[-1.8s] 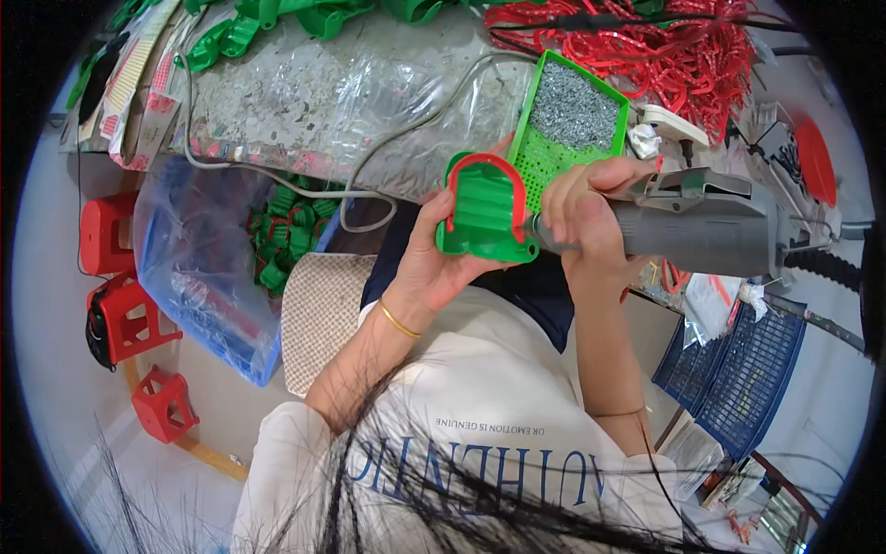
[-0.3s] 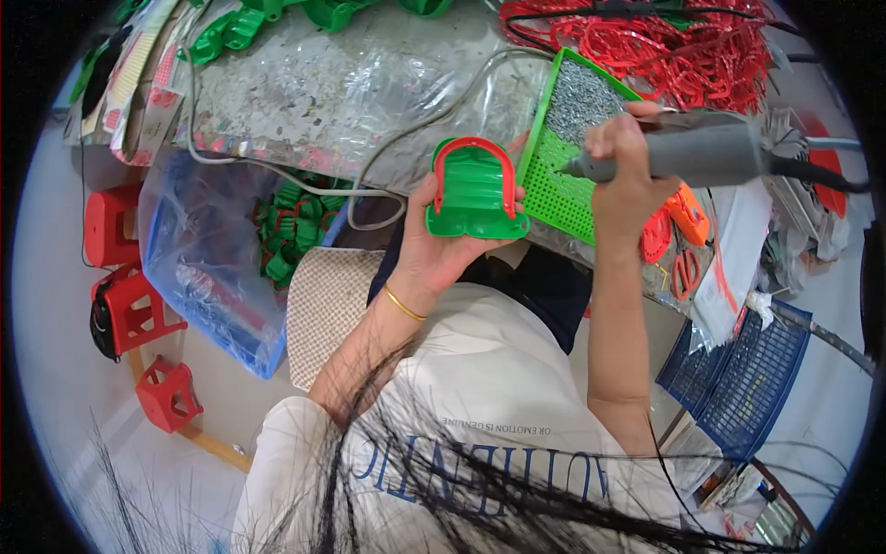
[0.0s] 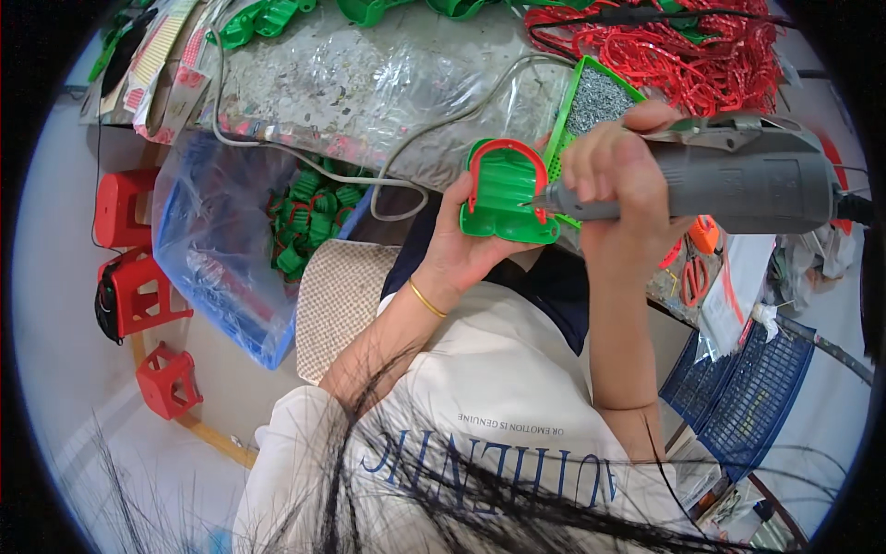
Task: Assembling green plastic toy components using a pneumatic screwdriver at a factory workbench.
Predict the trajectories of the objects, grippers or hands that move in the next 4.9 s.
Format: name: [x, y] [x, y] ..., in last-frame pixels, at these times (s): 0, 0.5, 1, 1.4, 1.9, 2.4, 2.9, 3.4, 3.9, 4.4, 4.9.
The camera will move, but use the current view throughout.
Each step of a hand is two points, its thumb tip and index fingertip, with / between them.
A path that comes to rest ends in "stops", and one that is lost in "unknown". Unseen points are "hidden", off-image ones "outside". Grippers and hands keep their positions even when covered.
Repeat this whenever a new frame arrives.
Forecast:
grey powered screwdriver: [706, 183] [650, 167] [637, 193] [671, 179] [780, 171] [765, 150] [804, 103] stops
green toy jaw with red teeth: [507, 194] [504, 208] [504, 222] [516, 231] [277, 238] hidden hidden hidden hidden hidden hidden
green plastic toy jaw: [365, 10] [365, 10] [365, 10] [365, 10] [365, 10] [365, 10] [408, 76] [576, 243] [576, 263] [557, 232] [549, 225]
left hand: [462, 167]/[529, 162] [471, 175]/[524, 170] [473, 182]/[522, 179] [491, 191]/[532, 181] [248, 233]/[269, 219] [373, 36]/[353, 15] [391, 80]/[389, 81] [529, 290]/[539, 257] [543, 207]/[598, 238] [511, 189]/[574, 213] [511, 193]/[564, 207]
right hand: [621, 135]/[623, 104] [549, 132]/[557, 103] [536, 152]/[546, 124] [589, 178]/[584, 122] [728, 146]/[724, 100] [732, 131]/[729, 99] [682, 185]/[685, 154] [606, 220]/[590, 204] [621, 248]/[617, 217] [679, 87]/[683, 84] [732, 104]/[734, 95]

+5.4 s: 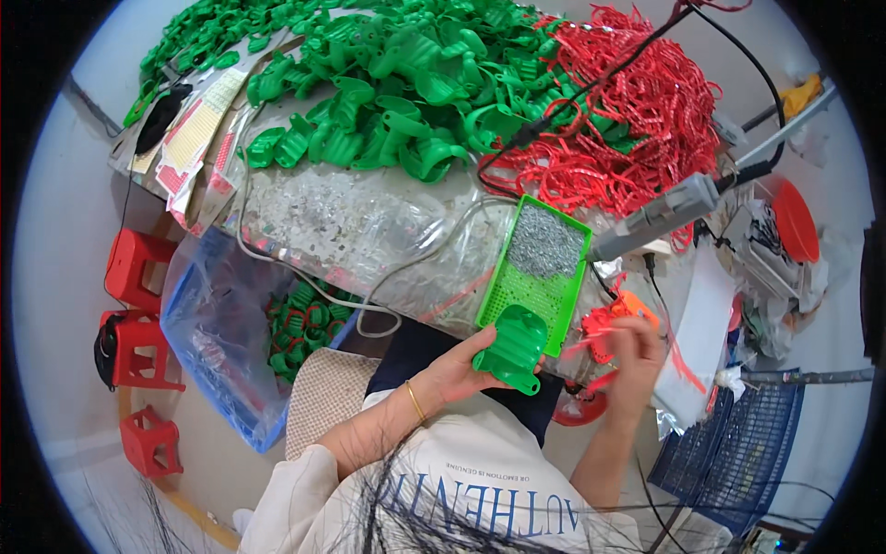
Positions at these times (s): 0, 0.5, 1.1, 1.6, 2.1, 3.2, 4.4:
grey powered screwdriver: [656, 217] [656, 217] [656, 217] [656, 217] [656, 217] [656, 217] [573, 251]
green plastic toy jaw: [512, 349] [516, 336] [516, 329] [516, 330] [513, 332] [493, 347] [496, 364]
red U-shaped teeth strip: [592, 337] [525, 300] [530, 308] [531, 308] [521, 309] [500, 314] [504, 329]
left hand: [490, 326]/[528, 331] [492, 315]/[525, 314] [490, 327]/[507, 294] [498, 337]/[508, 289] [502, 346]/[507, 292] [470, 335]/[507, 311] [474, 342]/[522, 351]
right hand: [623, 327]/[622, 322] [557, 318]/[567, 291] [551, 323]/[552, 318] [542, 321]/[543, 316] [538, 322]/[541, 319] [629, 292]/[643, 272] [534, 242]/[540, 236]

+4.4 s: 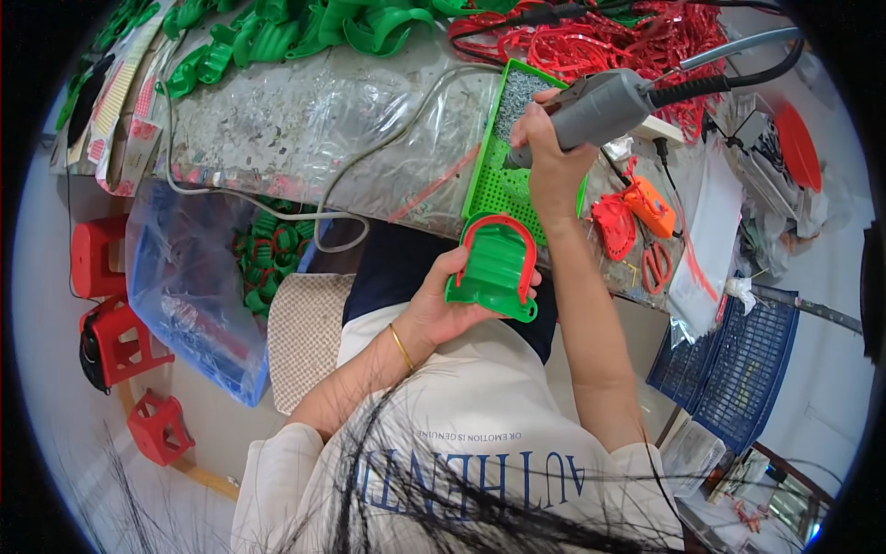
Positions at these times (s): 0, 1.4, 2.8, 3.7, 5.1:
grey powered screwdriver: [588, 116] [649, 171] [586, 118] [671, 190] [607, 144]
green plastic toy jaw: [494, 269] [488, 266] [483, 260] [462, 236] [461, 247]
red U-shaped teeth strip: [500, 222] [492, 218] [488, 213] [459, 190] [462, 201]
left hand: [462, 241]/[524, 249] [457, 238]/[518, 242] [447, 230]/[512, 238] [422, 219]/[484, 213] [423, 223]/[486, 225]
right hand: [531, 107]/[537, 100] [569, 150]/[573, 124] [532, 111]/[540, 104] [597, 164]/[593, 130] [548, 134]/[556, 118]

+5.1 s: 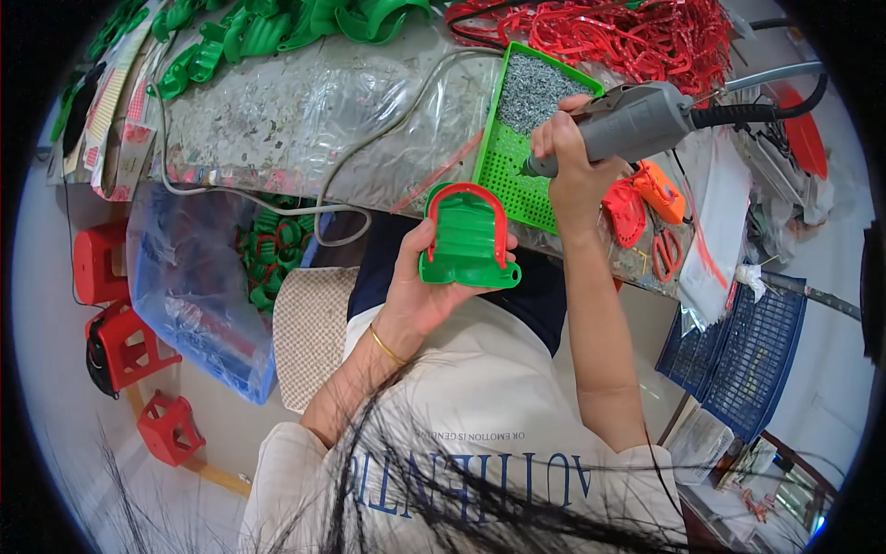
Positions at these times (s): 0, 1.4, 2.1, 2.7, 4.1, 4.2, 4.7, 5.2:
grey powered screwdriver: [616, 127] [607, 214] [583, 281] [664, 295] [742, 35] stops
green plastic toy jaw: [467, 238] [475, 249] [472, 258] [409, 255] hidden hidden hidden hidden
red U-shaped teeth strip: [467, 190] [461, 198] [464, 204] [421, 216] hidden hidden hidden hidden
green plastic toy jaw: hidden hidden hidden hidden [344, 70] [334, 85] [371, 85] [563, 274]
left hand: [426, 214]/[492, 214] [438, 218]/[486, 206] [438, 227]/[486, 215] [380, 236]/[412, 190] [347, 62]/[335, 55] [335, 72]/[330, 66] [361, 157]/[361, 133] [531, 328]/[555, 269]
right hand: [555, 118]/[562, 102] [502, 186]/[504, 147] [491, 233]/[499, 188] [679, 354]/[660, 219] [676, 173]/[678, 125] [642, 168]/[647, 127] [588, 181]/[579, 149] [590, 230]/[571, 210]

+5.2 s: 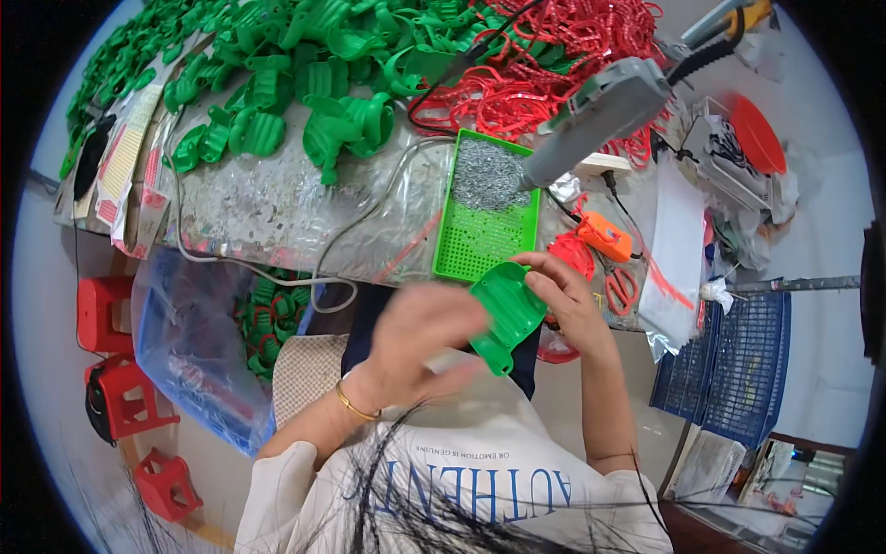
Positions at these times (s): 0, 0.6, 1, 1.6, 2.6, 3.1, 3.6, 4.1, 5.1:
green plastic toy jaw: [504, 313] [490, 312] [492, 313] [480, 300] [486, 277] [469, 271] [470, 271] [470, 277] [461, 303]
red U-shaped teeth strip: hidden hidden hidden hidden [480, 234] [486, 229] [487, 237] [478, 244] [459, 264]
left hand: [478, 355]/[487, 306] [458, 267]/[512, 266] [456, 276]/[511, 284] [445, 271]/[501, 276] [449, 259]/[487, 253] [441, 268]/[467, 243] [455, 275]/[461, 236] [467, 290]/[456, 233] [432, 292]/[483, 278]
right hand: [527, 277]/[512, 264] [595, 180]/[594, 166] [569, 139]/[577, 139] [575, 107]/[572, 101] [519, 259]/[521, 247] [511, 247]/[510, 241] [502, 253]/[501, 247] [498, 258]/[501, 253] [524, 254]/[520, 235]

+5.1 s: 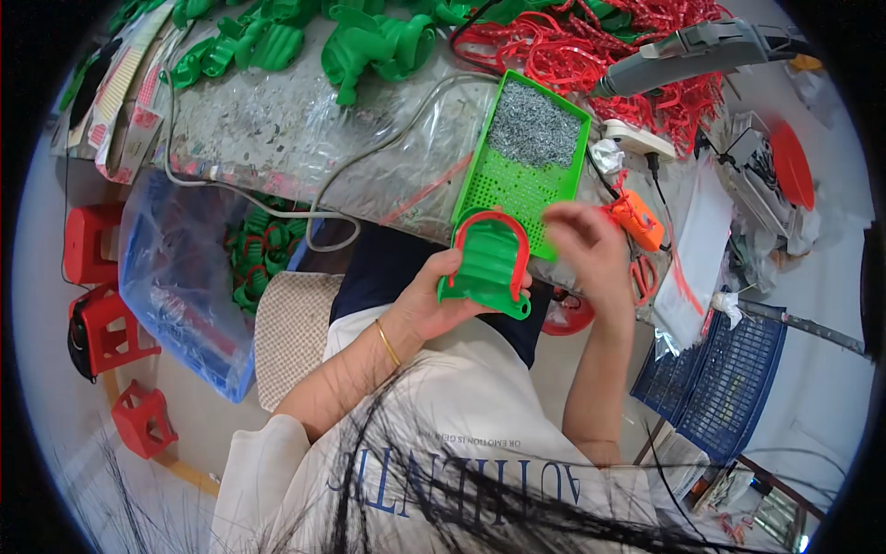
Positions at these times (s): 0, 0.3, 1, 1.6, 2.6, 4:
grey powered screwdriver: [681, 58] [700, 64] [672, 143] [584, 141] [614, 179] [601, 164]
green plastic toy jaw: [487, 263] [510, 286] [492, 275] [489, 278] [482, 278] [483, 289]
red U-shaped teeth strip: [493, 217] [521, 243] [500, 232] [496, 235] [489, 235] [494, 245]
left hand: [457, 245]/[514, 238] [484, 271]/[532, 269] [464, 253]/[519, 261] [460, 256]/[517, 266] [453, 254]/[510, 264] [459, 266]/[512, 276]
right hand: [567, 222]/[565, 199] [682, 78]/[679, 48] [616, 125]/[608, 105] [536, 130]/[544, 122] [583, 145]/[587, 130] [561, 138]/[567, 125]

